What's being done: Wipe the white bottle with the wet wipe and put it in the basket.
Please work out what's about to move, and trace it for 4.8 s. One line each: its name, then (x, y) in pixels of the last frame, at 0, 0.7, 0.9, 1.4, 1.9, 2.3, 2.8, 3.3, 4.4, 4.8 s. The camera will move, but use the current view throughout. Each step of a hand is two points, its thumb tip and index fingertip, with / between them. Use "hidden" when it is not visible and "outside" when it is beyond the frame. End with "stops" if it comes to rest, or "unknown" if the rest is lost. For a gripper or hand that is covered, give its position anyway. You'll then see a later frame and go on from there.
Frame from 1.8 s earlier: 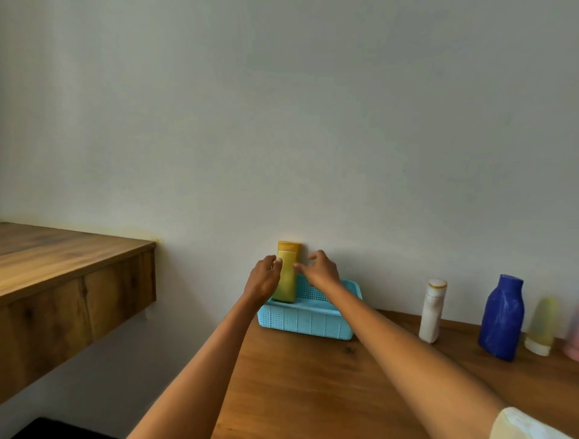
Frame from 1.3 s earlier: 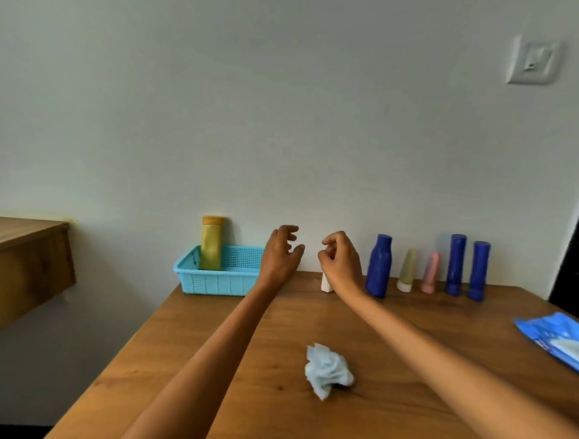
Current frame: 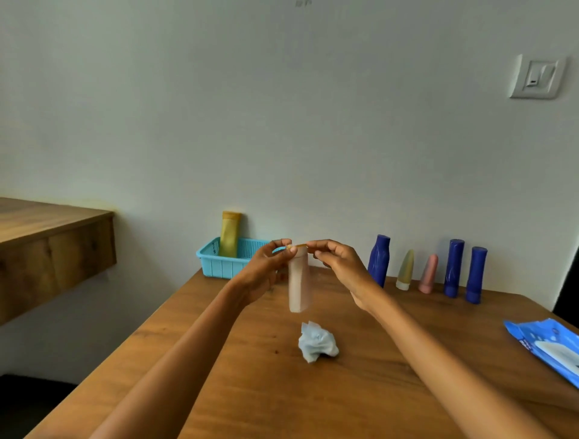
white bottle with orange-rimmed cap: (299, 279) (280, 253) (294, 237) (304, 239) (313, 241) (306, 237) (302, 237) (290, 230) (283, 224) (279, 221)
crumpled wet wipe: (317, 341) (312, 275) (313, 219) (307, 226) (317, 220) (307, 225) (300, 230) (302, 236) (299, 236) (286, 243)
left hand: (295, 250)/(295, 244) (261, 226)/(272, 228) (271, 209)/(287, 209) (287, 212)/(302, 213) (301, 211)/(313, 214) (290, 208)/(303, 211) (283, 209)/(297, 210) (277, 202)/(288, 204) (262, 203)/(276, 204) (262, 201)/(274, 202)
right hand: (316, 251)/(305, 243) (311, 265)/(307, 260) (321, 216)/(318, 207) (308, 219)/(307, 213) (317, 215)/(319, 208) (307, 219)/(308, 213) (299, 226)/(301, 222) (301, 231)/(301, 229) (300, 230)/(299, 228) (284, 237)/(282, 232)

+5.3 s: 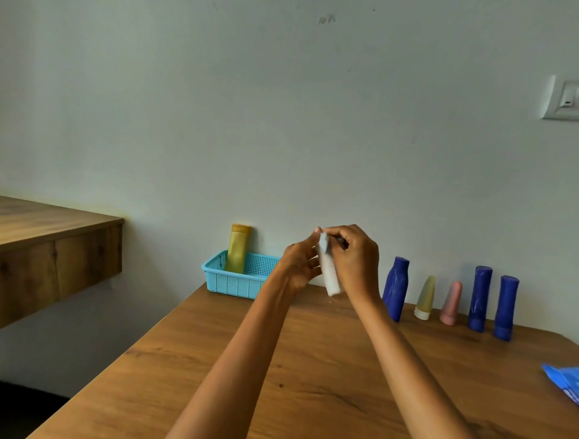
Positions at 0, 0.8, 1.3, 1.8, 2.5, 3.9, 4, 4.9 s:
white bottle with orange-rimmed cap: (328, 265) (294, 250) (316, 259) (324, 262) (295, 242) (308, 264) (311, 264) (310, 250)
crumpled wet wipe: (325, 242) (317, 275) (312, 226) (326, 238) (331, 255) (321, 274) (327, 272) (332, 253)
left hand: (323, 229)/(330, 241) (280, 224)/(285, 230) (303, 226)/(315, 227) (306, 230)/(319, 228) (271, 222)/(274, 216) (298, 235)/(302, 237) (299, 235)/(303, 237) (294, 223)/(294, 230)
right hand: (328, 235)/(328, 230) (318, 265)/(318, 264) (317, 233)/(316, 218) (332, 233)/(326, 224) (334, 253)/(330, 245) (322, 267)/(313, 267) (327, 262)/(318, 263) (316, 254)/(321, 238)

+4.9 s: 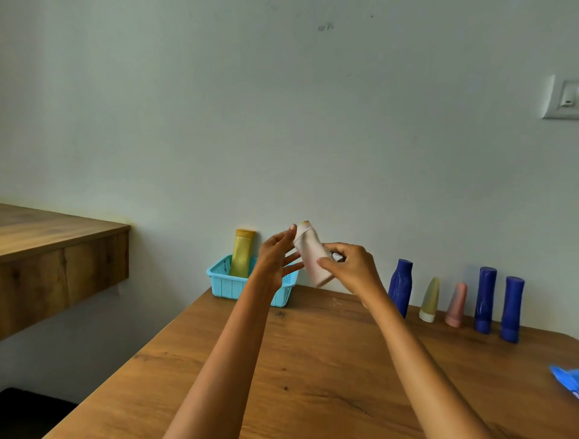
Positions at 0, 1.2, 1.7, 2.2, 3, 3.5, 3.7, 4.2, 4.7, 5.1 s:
white bottle with orange-rimmed cap: (313, 253) (311, 260) (317, 270) (310, 257) (322, 259) (313, 252) (310, 250) (312, 251) (309, 249) (295, 246)
crumpled wet wipe: (335, 256) (318, 248) (315, 257) (316, 251) (328, 241) (323, 242) (316, 243) (317, 243) (317, 241) (311, 255)
left hand: (297, 228)/(297, 234) (302, 230)/(313, 234) (311, 238)/(318, 246) (291, 227)/(307, 231) (304, 227)/(320, 228) (291, 223)/(306, 225) (289, 222)/(305, 223) (292, 223)/(306, 225) (285, 222)/(300, 223) (274, 222)/(287, 224)
right hand: (319, 257)/(323, 242) (317, 244)/(315, 233) (312, 254)/(312, 249) (312, 249)/(313, 244) (324, 239)/(325, 233) (320, 239)/(322, 235) (311, 241)/(312, 236) (310, 241)/(312, 234) (316, 242)/(318, 235) (307, 256)/(306, 248)

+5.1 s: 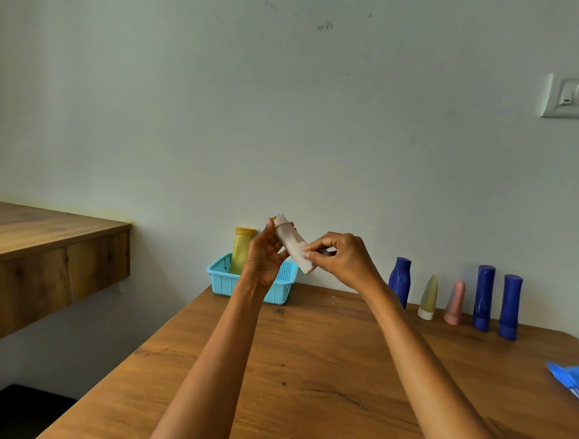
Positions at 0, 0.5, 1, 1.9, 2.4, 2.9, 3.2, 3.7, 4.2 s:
white bottle with orange-rimmed cap: (294, 243) (293, 245) (295, 246) (315, 274) (303, 273) (287, 258) (313, 261) (298, 243) (309, 244)
crumpled wet wipe: (309, 253) (318, 259) (311, 253) (311, 253) (309, 270) (318, 270) (310, 244) (332, 258) (321, 230)
left hand: (273, 220)/(286, 222) (273, 221)/(284, 222) (277, 223)/(284, 223) (311, 244)/(314, 254) (299, 241)/(299, 253) (278, 230)/(277, 239) (304, 229)/(310, 240) (277, 219)/(289, 221) (282, 218)/(302, 216)
right hand: (305, 253)/(305, 246) (308, 243)/(307, 237) (317, 246)/(311, 242) (315, 245)/(311, 240) (301, 267)/(301, 261) (305, 262)/(305, 260) (309, 243)/(312, 233) (329, 242)/(327, 242) (326, 230)/(317, 224)

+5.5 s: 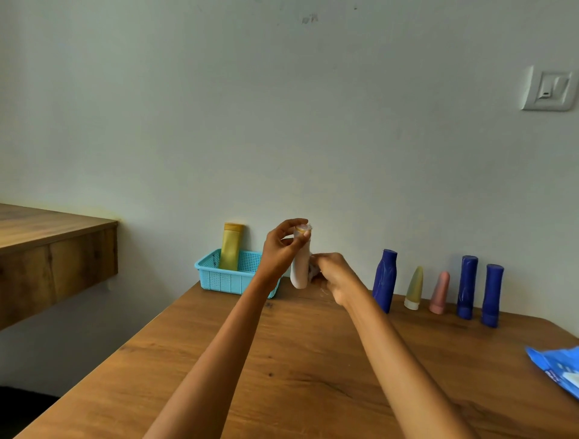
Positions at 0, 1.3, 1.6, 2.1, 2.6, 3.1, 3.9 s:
white bottle with orange-rimmed cap: (301, 257) (315, 261) (317, 263) (314, 257) (318, 259) (311, 262) (305, 266)
crumpled wet wipe: (314, 267) (332, 240) (347, 246) (321, 233) (327, 239) (319, 239) (309, 249)
left hand: (307, 231)/(308, 222) (337, 261)/(318, 220) (334, 255)/(317, 219) (313, 233)/(301, 220) (311, 231)/(309, 223) (305, 231)/(306, 239) (298, 229)/(298, 244)
right hand: (312, 261)/(303, 265) (337, 233)/(334, 225) (345, 241)/(341, 232) (322, 235)/(322, 225) (327, 237)/(325, 230) (316, 241)/(314, 228) (298, 249)/(298, 235)

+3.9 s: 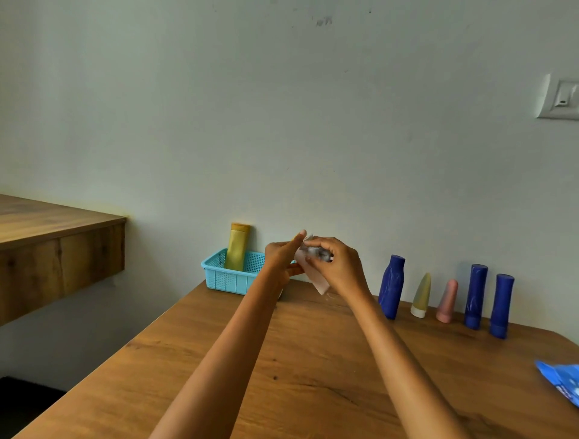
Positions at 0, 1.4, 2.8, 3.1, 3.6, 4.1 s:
white bottle with orange-rimmed cap: (312, 269) (309, 252) (301, 251) (285, 270) (283, 271) (265, 234)
crumpled wet wipe: (318, 252) (311, 238) (320, 314) (301, 336) (306, 344) (306, 344)
left hand: (307, 232)/(306, 246) (305, 221)/(301, 237) (297, 226)/(289, 235) (290, 242)/(286, 249) (278, 242)/(283, 247) (260, 216)/(271, 210)
right hand: (306, 252)/(306, 237) (314, 237)/(313, 222) (316, 313)/(314, 306) (296, 332)/(296, 328) (304, 275)/(299, 274) (271, 224)/(272, 223)

